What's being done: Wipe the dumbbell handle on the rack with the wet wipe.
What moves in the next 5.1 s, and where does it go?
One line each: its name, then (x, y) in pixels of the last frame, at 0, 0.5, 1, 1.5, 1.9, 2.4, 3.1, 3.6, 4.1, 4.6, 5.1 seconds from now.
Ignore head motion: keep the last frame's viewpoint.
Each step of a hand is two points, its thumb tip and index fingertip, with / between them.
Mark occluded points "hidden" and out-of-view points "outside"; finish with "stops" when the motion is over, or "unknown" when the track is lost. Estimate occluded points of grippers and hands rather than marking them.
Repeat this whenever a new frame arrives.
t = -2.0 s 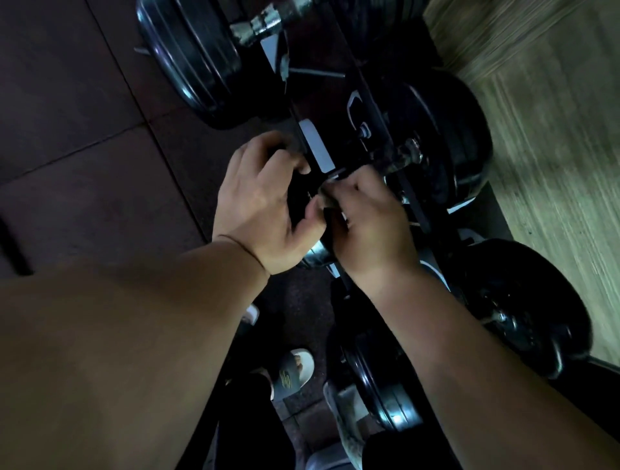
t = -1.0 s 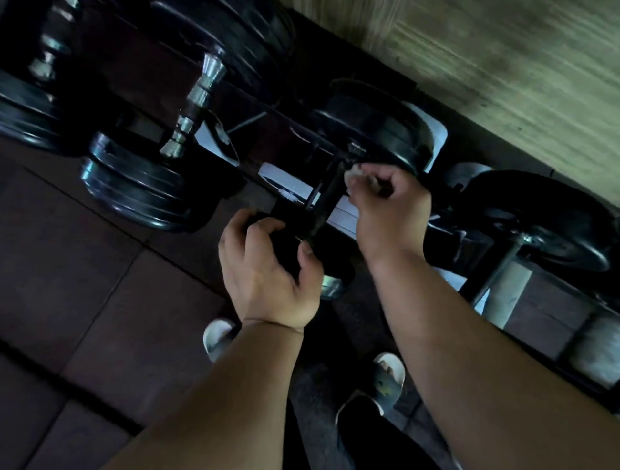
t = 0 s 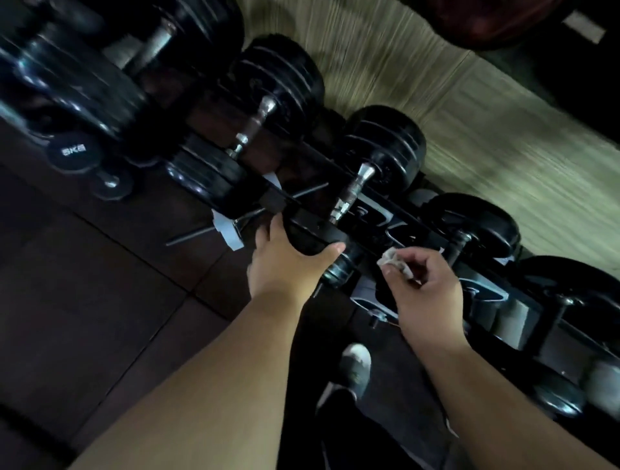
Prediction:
crumpled white wet wipe: (392, 261) (359, 201) (352, 207) (339, 204) (337, 207) (358, 188) (364, 188) (353, 187) (348, 192) (333, 205) (364, 185)
left hand: (345, 242)/(282, 210) (340, 241)/(282, 211) (353, 226)/(287, 198) (347, 221)/(290, 200) (346, 224)/(292, 202) (342, 224)/(291, 200) (339, 222)/(290, 200) stops
right hand: (389, 264)/(397, 255) (359, 198)/(362, 192) (350, 204)/(353, 200) (339, 206)/(338, 200) (339, 207)/(336, 200) (358, 190)/(362, 186) (366, 187)/(368, 187) (363, 187)/(356, 179) (348, 193)/(338, 185) (339, 205)/(329, 199) (366, 184)/(367, 177)

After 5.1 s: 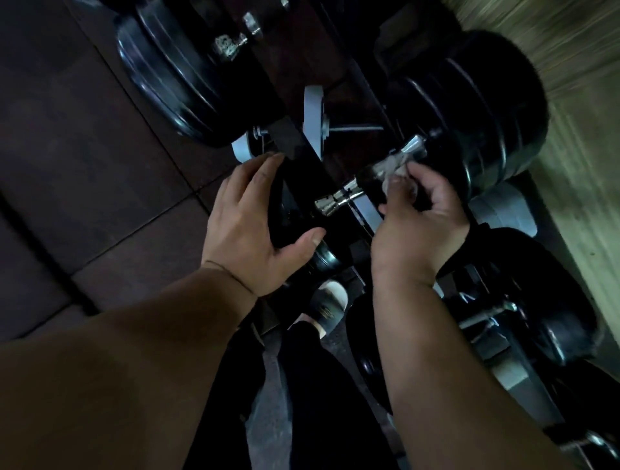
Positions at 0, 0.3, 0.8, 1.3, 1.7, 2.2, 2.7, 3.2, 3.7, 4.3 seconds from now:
crumpled white wet wipe: (396, 172) (365, 195) (350, 158) outside outside (238, 19) outside outside (265, 52) (285, 32)
left hand: (319, 220)/(276, 157) (317, 218)/(276, 156) (315, 215)/(276, 154) outside outside (204, 8)/(193, 3) (207, 15)/(194, 3) (200, 11)/outside (194, 11)/(192, 1) (194, 13)/(195, 5)
right hand: (400, 173)/(408, 162) (364, 196)/(374, 193) (353, 158)/(363, 152) outside outside (241, 52)/(235, 11) (257, 17)/outside (264, 8)/(269, 3) (254, 61)/(264, 45) (283, 31)/(300, 19)

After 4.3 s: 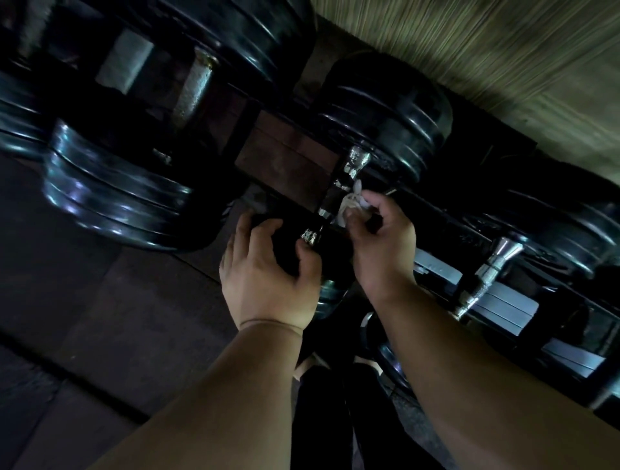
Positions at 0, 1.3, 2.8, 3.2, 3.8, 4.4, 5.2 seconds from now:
crumpled white wet wipe: (353, 205) (321, 209) (329, 209) (296, 153) (187, 109) (196, 93) (171, 122)
left hand: (300, 243)/(281, 224) (298, 246)/(283, 230) (297, 243)/(274, 221) (259, 223)/(233, 188) (107, 127)/(53, 106) (99, 127)/(57, 110) (99, 126)/(52, 111)
right hand: (353, 207)/(359, 190) (322, 221)/(315, 203) (316, 216)/(320, 203) (282, 159)/(298, 123) (180, 117)/(192, 91) (200, 97)/(199, 77) (170, 136)/(166, 112)

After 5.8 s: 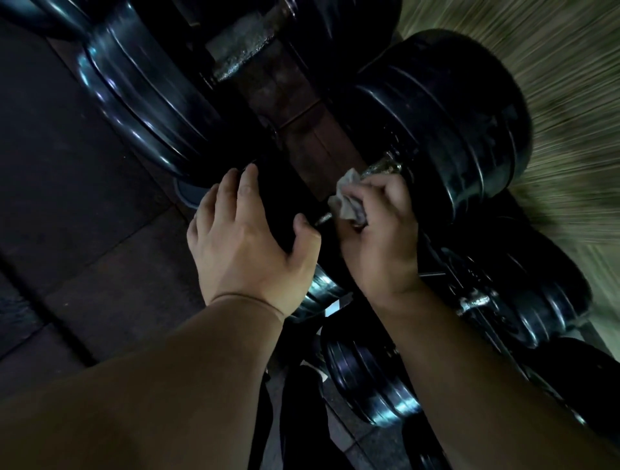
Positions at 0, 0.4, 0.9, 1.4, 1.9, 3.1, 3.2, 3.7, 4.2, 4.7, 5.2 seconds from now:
crumpled white wet wipe: (349, 196) (340, 203) (337, 204) (330, 215) (363, 185) (345, 191) (343, 192) (340, 193) (329, 207) (348, 199) (360, 184)
right hand: (336, 206)/(346, 190) (344, 214)/(343, 202) (351, 195)/(348, 183) (339, 220)/(342, 206) (383, 175)/(385, 173) (350, 201)/(351, 187) (352, 189)/(352, 180) (351, 201)/(345, 180) (337, 216)/(320, 208) (357, 201)/(365, 194) (366, 192)/(372, 181)

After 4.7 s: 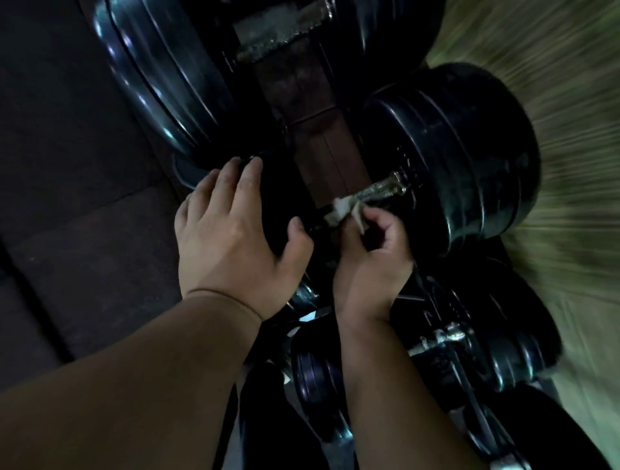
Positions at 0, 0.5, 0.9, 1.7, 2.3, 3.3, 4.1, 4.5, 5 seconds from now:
crumpled white wet wipe: (347, 210) (362, 198) (354, 203) (287, 168) (262, 33) (264, 19) (261, 59) (272, 42) (291, 26)
left hand: (294, 218)/(248, 159) (296, 218)/(252, 156) (297, 222)/(254, 155) (257, 129)/(234, 62) outside outside outside outside outside
right hand: (356, 214)/(365, 209) (367, 207)/(374, 197) (360, 211)/(366, 201) (298, 181)/(309, 169) (281, 33)/(289, 24) (258, 35)/(266, 18) (270, 41)/(280, 41) (282, 25)/(291, 29) (304, 8)/(313, 13)

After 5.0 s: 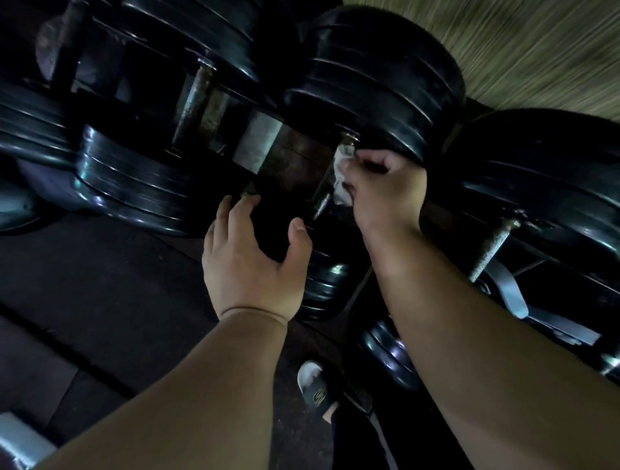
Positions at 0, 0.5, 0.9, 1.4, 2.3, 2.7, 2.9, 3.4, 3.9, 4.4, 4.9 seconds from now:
crumpled white wet wipe: (343, 173) (335, 175) (319, 181) (318, 207) (324, 200) (190, 175) (79, 184) outside outside (103, 66) (192, 107)
left hand: (297, 219)/(258, 196) (297, 221)/(257, 196) (297, 220)/(258, 199) (293, 221)/(255, 202) (295, 221)/(257, 198) (205, 212)/(218, 207) (72, 189)/(98, 191) outside outside (99, 67)/(108, 53) (183, 103)/(190, 97)
right hand: (346, 157)/(353, 154) (340, 161)/(346, 161) (317, 177)/(315, 169) (324, 213)/(321, 209) (326, 190)/(325, 181) (219, 166)/(209, 153) (93, 195)/(80, 181) outside (116, 142)/(189, 157) (134, 130)/(202, 186) (141, 137)/(201, 184)

